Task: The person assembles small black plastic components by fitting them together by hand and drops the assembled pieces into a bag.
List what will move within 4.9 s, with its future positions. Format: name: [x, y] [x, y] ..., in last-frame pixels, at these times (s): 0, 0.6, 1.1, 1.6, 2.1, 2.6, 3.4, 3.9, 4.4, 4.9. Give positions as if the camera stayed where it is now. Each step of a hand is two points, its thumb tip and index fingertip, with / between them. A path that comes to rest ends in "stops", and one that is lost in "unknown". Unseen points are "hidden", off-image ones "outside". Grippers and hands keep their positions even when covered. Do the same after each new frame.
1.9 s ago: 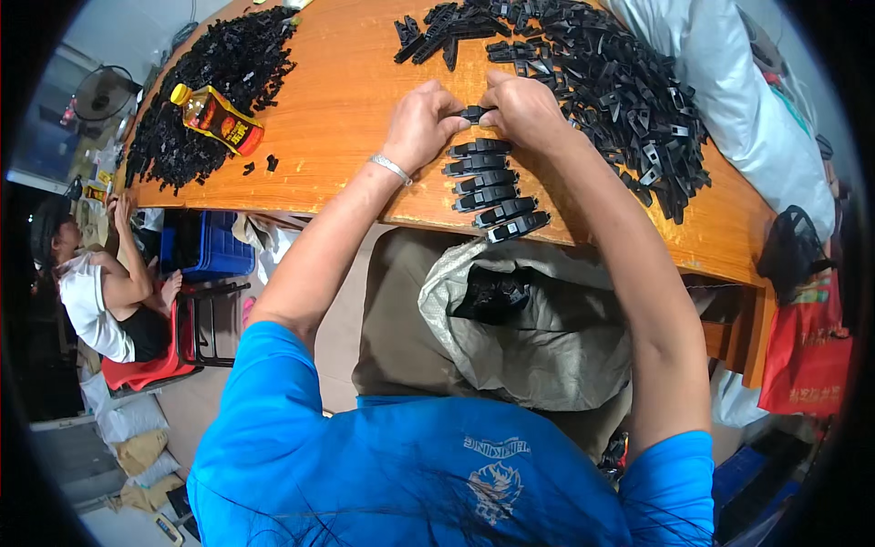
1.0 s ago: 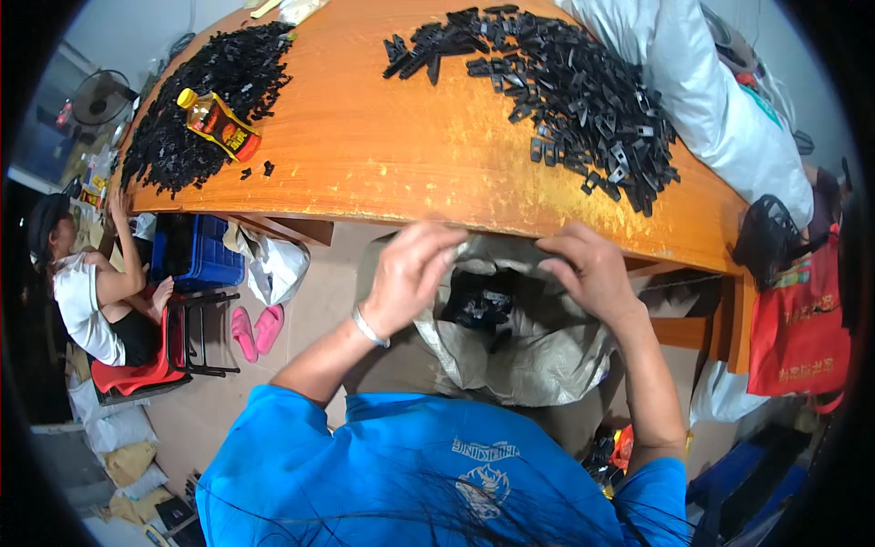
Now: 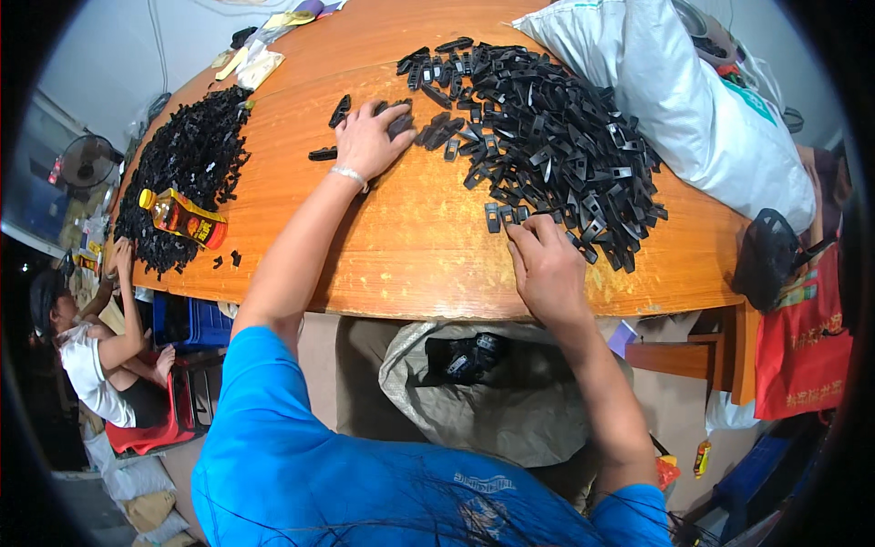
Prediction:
bunch of long black plastic pieces: [390, 123] [357, 144] [378, 108] stops
left hand: [412, 134]/[404, 108] [438, 142]/[427, 141] [489, 45]/[479, 25] [461, 87]/[455, 79] [498, 48]/[500, 30] [478, 84]/[478, 65] [481, 101]/[493, 87] [471, 98]/[484, 92] [509, 96]/[519, 78] [500, 91]/[504, 79]

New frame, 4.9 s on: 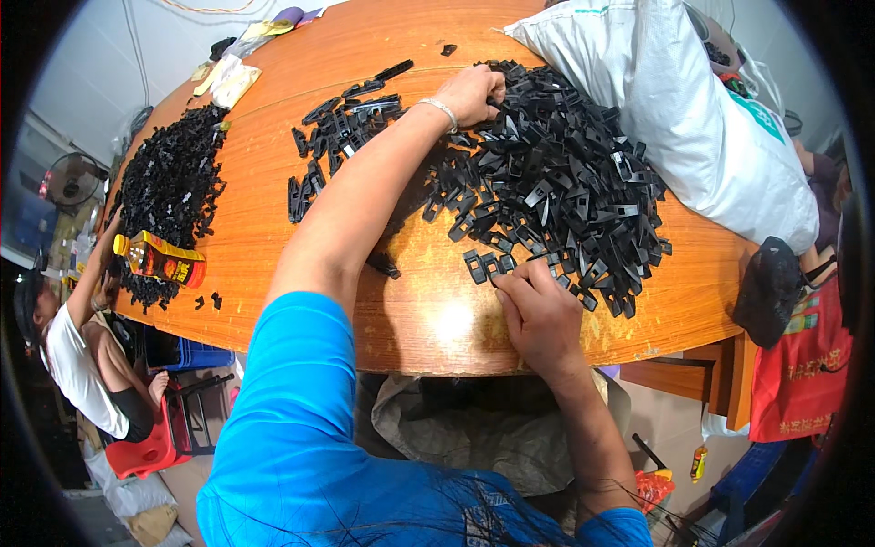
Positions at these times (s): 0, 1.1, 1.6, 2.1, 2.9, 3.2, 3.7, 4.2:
left hand: [491, 107]/[495, 94] [435, 106]/[439, 93] [470, 116]/[487, 110] [500, 161]/[516, 128] [508, 125]/[517, 112] [493, 129]/[518, 127] [500, 129]/[510, 125] [487, 77]/[485, 61]

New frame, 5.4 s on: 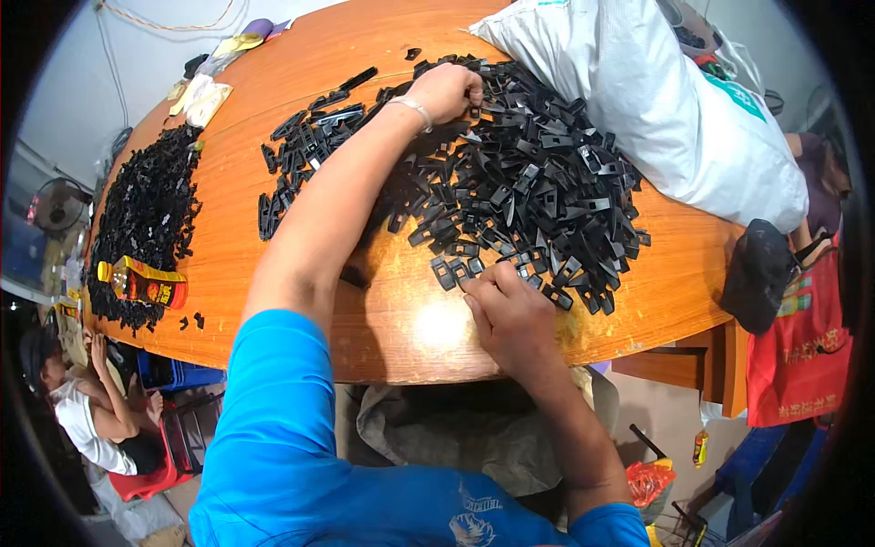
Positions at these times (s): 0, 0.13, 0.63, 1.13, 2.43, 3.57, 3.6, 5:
long black clip body: hidden hidden hidden hidden hidden [395, 300] [396, 305] [403, 326]
small black clip lever: hidden hidden hidden hidden hidden [431, 288] [431, 292] [417, 320]
left hand: [469, 101]/[476, 98] [474, 103]/[480, 100] [501, 114]/[526, 101] [467, 92]/[470, 76] [463, 138]/[450, 103] [385, 316]/[375, 313] [386, 321]/[376, 318] [400, 336]/[392, 322]
right hand: [476, 296]/[471, 285] [477, 296]/[473, 285] [483, 299]/[475, 287] [472, 297]/[470, 283] [478, 290]/[475, 282] [448, 289]/[441, 281] [446, 296]/[440, 286] [426, 335]/[425, 316]

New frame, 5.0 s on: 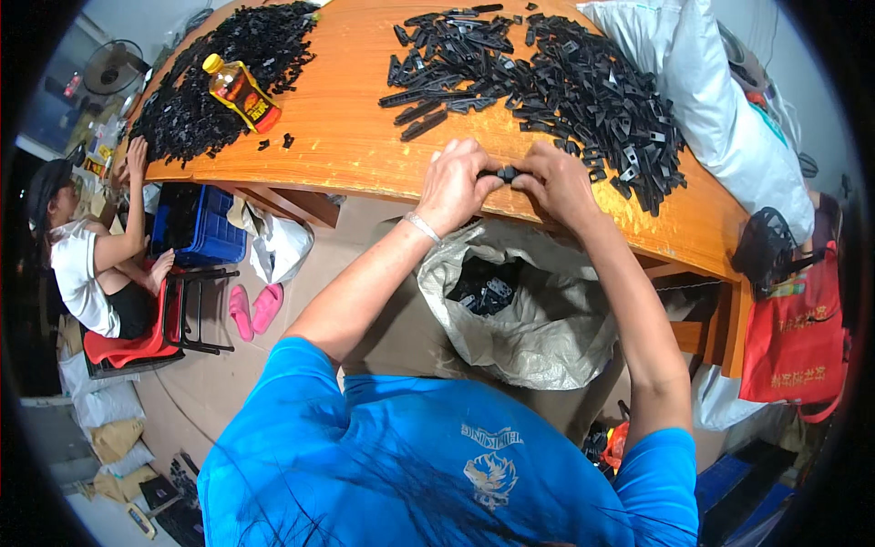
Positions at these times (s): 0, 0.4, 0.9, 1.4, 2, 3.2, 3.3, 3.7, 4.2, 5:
long black clip body: [424, 126] [425, 122] [490, 172] [508, 180] [508, 180] hidden hidden hidden hidden hidden
small black clip lever: hidden [568, 150] [560, 143] [526, 219] [519, 193] hidden hidden hidden hidden hidden
long black clip body: hidden hidden hidden hidden hidden [481, 102] [481, 104] [501, 151] [494, 171] [514, 228]
small black clip lever: hidden hidden hidden hidden hidden [591, 173] [589, 173] [584, 180] [524, 171] [530, 229]
left hand: [495, 182]/[492, 168] [416, 134]/[408, 127] [472, 180]/[469, 174] [511, 221]/[516, 200] [492, 199]/[486, 191] [475, 110]/[471, 97] [478, 113]/[471, 100] [510, 159]/[497, 140] [486, 179]/[481, 163] [417, 121]/[411, 111]
right hand: [517, 186]/[520, 171] [546, 210]/[551, 195] [558, 151]/[564, 144] [530, 225]/[531, 223] [520, 207]/[525, 191] [597, 179]/[590, 166] [600, 181]/[591, 168] [578, 187]/[581, 170] [522, 180]/[524, 165] [525, 230]/[528, 216]

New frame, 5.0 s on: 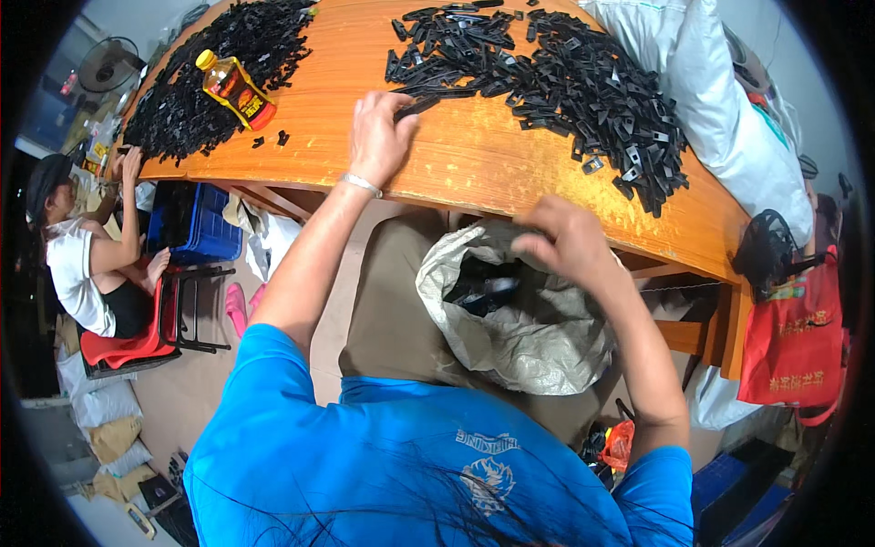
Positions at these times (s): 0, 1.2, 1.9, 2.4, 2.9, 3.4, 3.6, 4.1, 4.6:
long black clip body: [414, 108] [482, 153] [487, 165] hidden hidden hidden hidden hidden hidden
small black clip lever: hidden [520, 186] [501, 165] hidden hidden hidden hidden hidden hidden
long black clip body: hidden hidden hidden [461, 94] [506, 162] [496, 161] [493, 162] [512, 236] hidden
small black clip lever: hidden hidden hidden [587, 168] [566, 173] [530, 164] [525, 163] [530, 236] hidden
left hand: [417, 121]/[411, 110] [500, 187]/[495, 186] [481, 168]/[476, 157] [452, 101]/[450, 95] [497, 168]/[496, 154] [490, 171]/[487, 157] [491, 172]/[488, 159] [491, 149]/[492, 134] [484, 123]/[496, 114]
right hand: [525, 232]/[529, 218] [514, 198]/[524, 175] [504, 177]/[510, 165] [593, 173]/[587, 157] [562, 183]/[564, 163] [532, 174]/[537, 161] [529, 172]/[532, 158] [534, 238]/[538, 220] [531, 117]/[528, 116]

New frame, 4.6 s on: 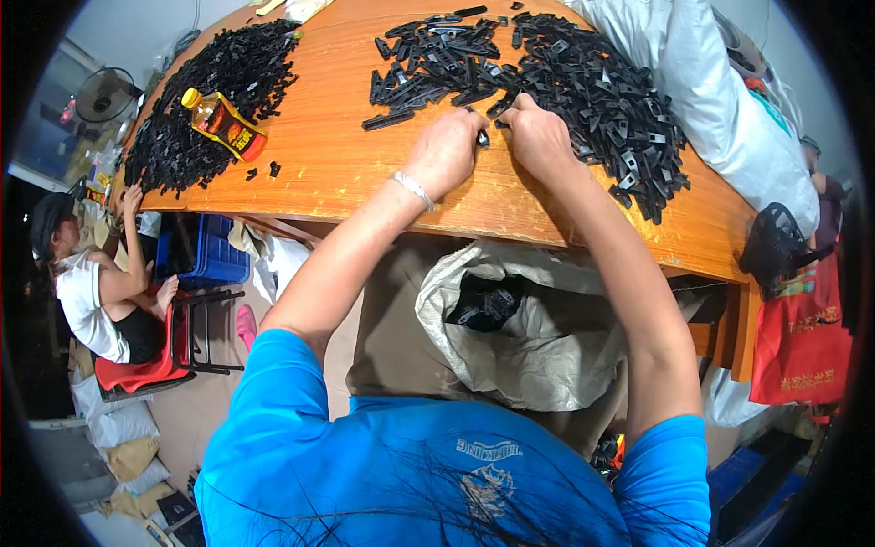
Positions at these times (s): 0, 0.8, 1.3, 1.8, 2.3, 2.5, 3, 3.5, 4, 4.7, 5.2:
long black clip body: [481, 137] [478, 165] [466, 168] hidden hidden hidden hidden hidden hidden hidden hidden
small black clip lever: [502, 123] [534, 178] [495, 165] hidden hidden hidden hidden hidden hidden hidden hidden
long black clip body: hidden hidden hidden hidden [472, 113] [474, 148] [496, 173] [487, 174] [492, 189] hidden hidden
small black clip lever: hidden hidden hidden hidden [512, 108] [519, 116] [531, 185] [517, 174] [507, 190] hidden hidden
long black clip body: [388, 120] [388, 120] [388, 120] [388, 120] [388, 120] [388, 120] [388, 120] [388, 120] [388, 120] [405, 130] [454, 160]
left hand: [466, 138]/[478, 128] [467, 176]/[462, 161] [464, 177]/[460, 164] [455, 132]/[449, 116] [473, 126]/[455, 112] [468, 149]/[466, 129] [480, 176]/[481, 159] [473, 184]/[468, 171] [479, 202]/[477, 186] [403, 141]/[394, 140] [439, 158]/[457, 139]
right hand: [514, 127]/[512, 126] [535, 187]/[540, 173] [498, 171]/[499, 159] [519, 260]/[523, 242] [526, 114]/[519, 108] [526, 119]/[520, 109] [542, 189]/[541, 183] [522, 184]/[523, 168] [511, 202]/[518, 192] [546, 155]/[544, 136] [535, 168]/[535, 153]

